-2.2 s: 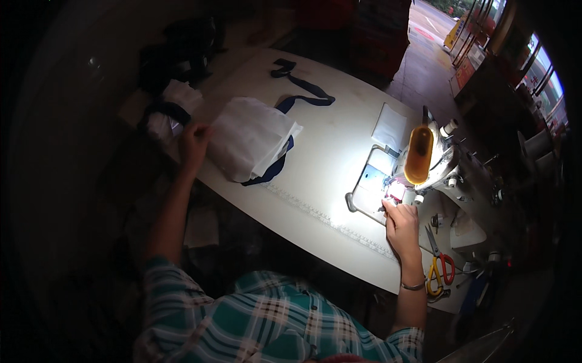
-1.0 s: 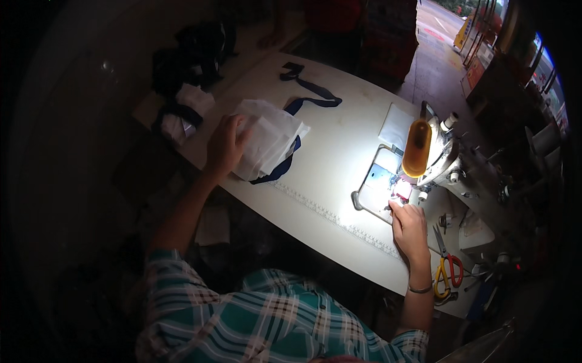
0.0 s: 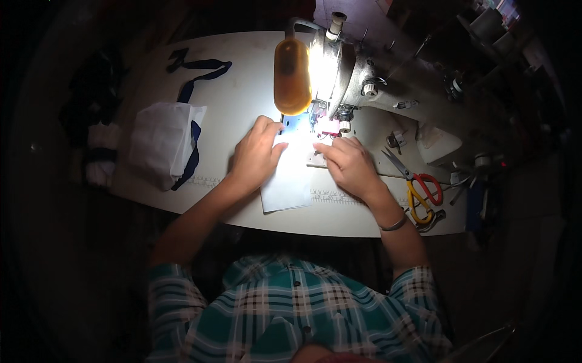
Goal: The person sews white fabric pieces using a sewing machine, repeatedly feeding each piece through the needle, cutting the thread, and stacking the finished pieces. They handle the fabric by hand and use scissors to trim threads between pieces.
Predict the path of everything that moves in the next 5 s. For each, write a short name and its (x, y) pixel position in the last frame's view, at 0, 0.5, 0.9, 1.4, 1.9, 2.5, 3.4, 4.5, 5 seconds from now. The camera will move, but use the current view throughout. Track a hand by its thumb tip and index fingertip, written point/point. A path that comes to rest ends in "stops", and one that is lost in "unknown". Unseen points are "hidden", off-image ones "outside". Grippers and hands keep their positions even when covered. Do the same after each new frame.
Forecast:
white fabric piece: (288, 172) (282, 174) (287, 176) (288, 177) (293, 167) (295, 154) (295, 145) (294, 137) (294, 134)
left hand: (283, 145)/(279, 131) (279, 144)/(277, 142) (296, 143)/(291, 140) (295, 142)/(289, 140) (296, 163)/(304, 151) (298, 157)/(305, 145) (294, 170)/(299, 167) (299, 179)/(306, 171) (298, 168)/(307, 159)
right hand: (327, 156)/(315, 146) (317, 166)/(306, 158) (318, 166)/(307, 159) (320, 165)/(307, 156) (322, 160)/(311, 151) (326, 156)/(314, 146) (327, 153)/(316, 145) (325, 161)/(313, 154) (324, 163)/(312, 159)

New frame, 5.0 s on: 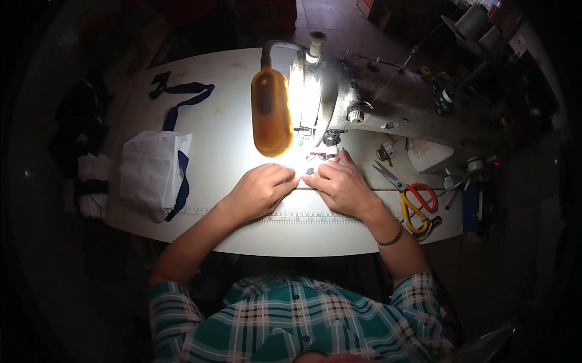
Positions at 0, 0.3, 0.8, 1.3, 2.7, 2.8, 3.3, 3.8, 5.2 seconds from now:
white fabric piece: (282, 159) (281, 154) (283, 144) (280, 133) (277, 85) (277, 85) (277, 85) (277, 85) hidden
white fabric piece: (151, 172) (151, 172) (151, 172) (151, 172) (151, 172) (151, 172) (162, 166) (150, 183) (275, 199)
left hand: (290, 190)/(297, 180) (287, 183)/(296, 173) (285, 174)/(294, 161) (284, 166)/(291, 151) (233, 158)/(238, 138) (170, 159)/(167, 144) (128, 176)/(126, 177) (160, 185)/(153, 179) (275, 171)/(267, 162)
right hand: (315, 183)/(303, 180) (315, 181)/(303, 177) (315, 173)/(304, 164) (317, 172)/(306, 162) (322, 176)/(311, 170) (321, 179)/(309, 172) (323, 178)/(311, 169) (321, 178)/(310, 171) (309, 185)/(297, 179)

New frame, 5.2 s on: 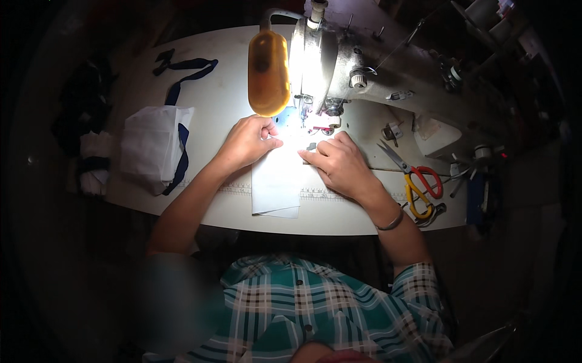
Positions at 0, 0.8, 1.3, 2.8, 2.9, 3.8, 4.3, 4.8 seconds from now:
white fabric piece: (276, 175) (283, 177) (284, 176) (289, 144) (288, 144) (284, 142) (281, 134) (283, 127)
left hand: (277, 147)/(269, 138) (295, 142)/(289, 139) (293, 142)/(287, 139) (293, 158)/(296, 154) (291, 160)/(295, 156) (293, 180)/(298, 173) (292, 174)/(297, 163) (293, 162)/(296, 150)
right hand: (311, 162)/(300, 155) (318, 161)/(306, 156) (315, 160)/(303, 153) (321, 154)/(309, 145) (321, 154)/(309, 146) (320, 161)/(307, 154) (318, 162)/(306, 157) (319, 158)/(306, 150)

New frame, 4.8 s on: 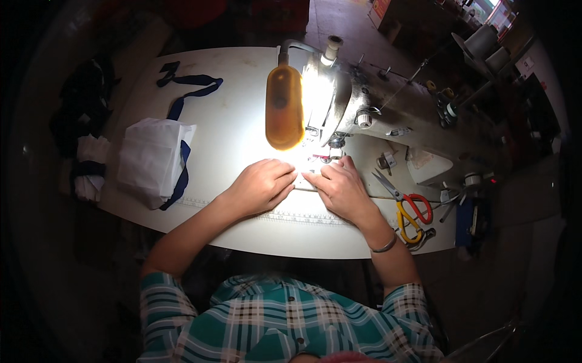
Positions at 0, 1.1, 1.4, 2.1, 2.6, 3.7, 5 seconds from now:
white fabric piece: (284, 152) (285, 129) (285, 120) (289, 87) (290, 83) (290, 83) hidden
white fabric piece: (151, 160) (151, 160) (151, 160) (151, 160) (151, 160) (156, 164) (269, 200)
left hand: (290, 187)/(294, 175) (281, 162)/(293, 149) (278, 153)/(291, 144) (294, 118)/(300, 98) (154, 156)/(148, 141) (152, 161)/(141, 159) (280, 171)/(276, 159)
right hand: (316, 184)/(304, 176) (318, 177)/(308, 167) (319, 180)/(309, 169) (323, 179)/(313, 169) (323, 184)/(311, 173) (322, 180)/(311, 171) (307, 191)/(297, 183)

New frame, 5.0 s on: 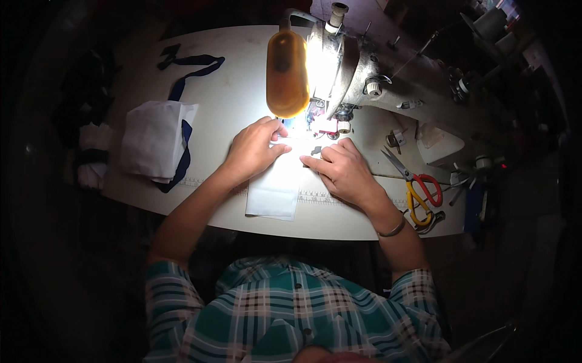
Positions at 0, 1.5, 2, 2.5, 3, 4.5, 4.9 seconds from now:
white fabric piece: (275, 179) (282, 177) (290, 160) (291, 154) (291, 148) (293, 133) (290, 132)
left hand: (286, 149)/(281, 137) (290, 163)/(297, 152) (296, 156)/(307, 141) (299, 167)/(304, 160) (296, 167)/(301, 162) (293, 174)/(298, 168) (294, 169)/(300, 157)
right hand: (314, 169)/(303, 161) (317, 166)/(305, 156) (324, 156)/(311, 144) (326, 158)/(313, 147) (327, 158)/(313, 148) (323, 163)/(308, 155) (322, 164)/(307, 156)

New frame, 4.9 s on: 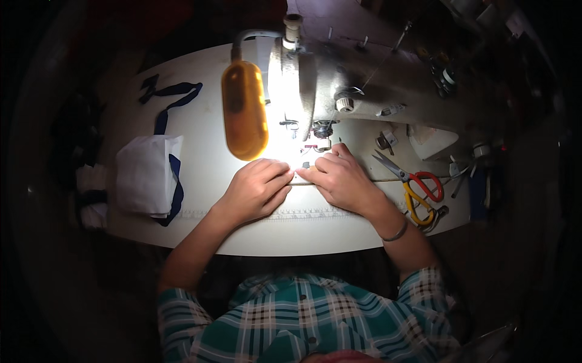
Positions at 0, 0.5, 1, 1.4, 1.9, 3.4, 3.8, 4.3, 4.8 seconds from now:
white fabric piece: (275, 152) (270, 137) (272, 135) (272, 128) (270, 117) (263, 78) stops
white fabric piece: (145, 174) (145, 174) (145, 174) (145, 174) (145, 174) (145, 174) (158, 167) (154, 173) (218, 164)
left hand: (287, 186)/(291, 175) (295, 179)/(297, 165) (299, 178)/(301, 162) (298, 173)/(298, 152) (296, 160)/(294, 149) (169, 161)/(164, 145) (129, 182)/(126, 186) (148, 163)/(137, 160) (210, 156)/(207, 151)
right hand: (314, 177)/(298, 172) (323, 170)/(308, 164) (327, 166)/(310, 161) (325, 165)/(307, 154) (321, 165)/(307, 153) (322, 175)/(310, 167) (321, 173)/(308, 167) (321, 175)/(308, 168) (318, 178)/(307, 171)

